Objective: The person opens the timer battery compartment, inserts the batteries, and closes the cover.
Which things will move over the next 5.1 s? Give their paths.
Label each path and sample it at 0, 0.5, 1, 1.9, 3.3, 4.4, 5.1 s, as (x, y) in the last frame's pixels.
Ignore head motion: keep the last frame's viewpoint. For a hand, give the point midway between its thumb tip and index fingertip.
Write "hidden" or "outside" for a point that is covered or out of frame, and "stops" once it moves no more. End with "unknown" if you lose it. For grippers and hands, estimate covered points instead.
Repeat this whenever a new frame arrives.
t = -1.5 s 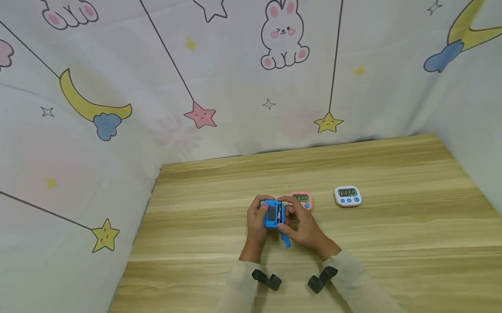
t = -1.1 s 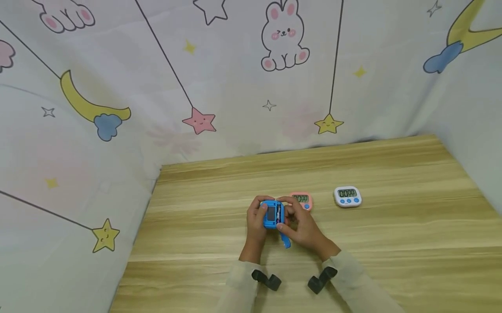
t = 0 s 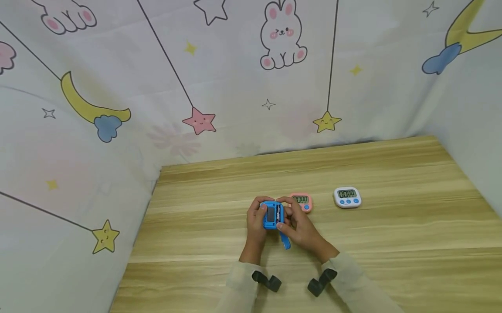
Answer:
blue digital timer: (273, 215) (273, 215) (274, 214) (268, 211) (268, 213) (273, 214) (283, 218)
blue battery cover: (286, 241) (286, 241) (286, 241) (284, 237) (283, 239) (294, 216) (294, 216)
small black battery: (278, 214) (279, 214) (280, 213) (274, 210) (275, 212) (280, 213) (289, 218)
right hand: (273, 211) (274, 211) (274, 210) (276, 231) (276, 236) (292, 210) (291, 209)

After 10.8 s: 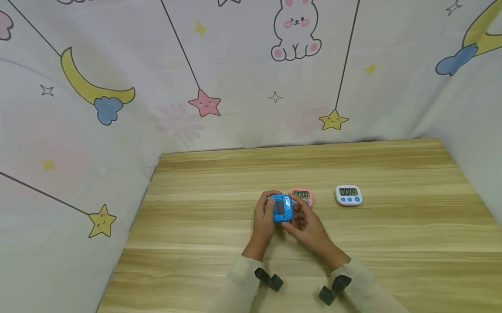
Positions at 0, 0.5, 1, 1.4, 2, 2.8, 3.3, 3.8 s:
blue digital timer: (282, 208) (283, 206) (290, 203) (287, 203) (291, 202) (281, 203) (268, 200) (258, 197)
left hand: (271, 194) (269, 195) (274, 197) (272, 194) (282, 200) (272, 203) (259, 200) (249, 196)
right hand: (282, 208) (285, 208) (294, 203) (291, 201) (293, 203) (283, 203) (270, 199) (260, 195)

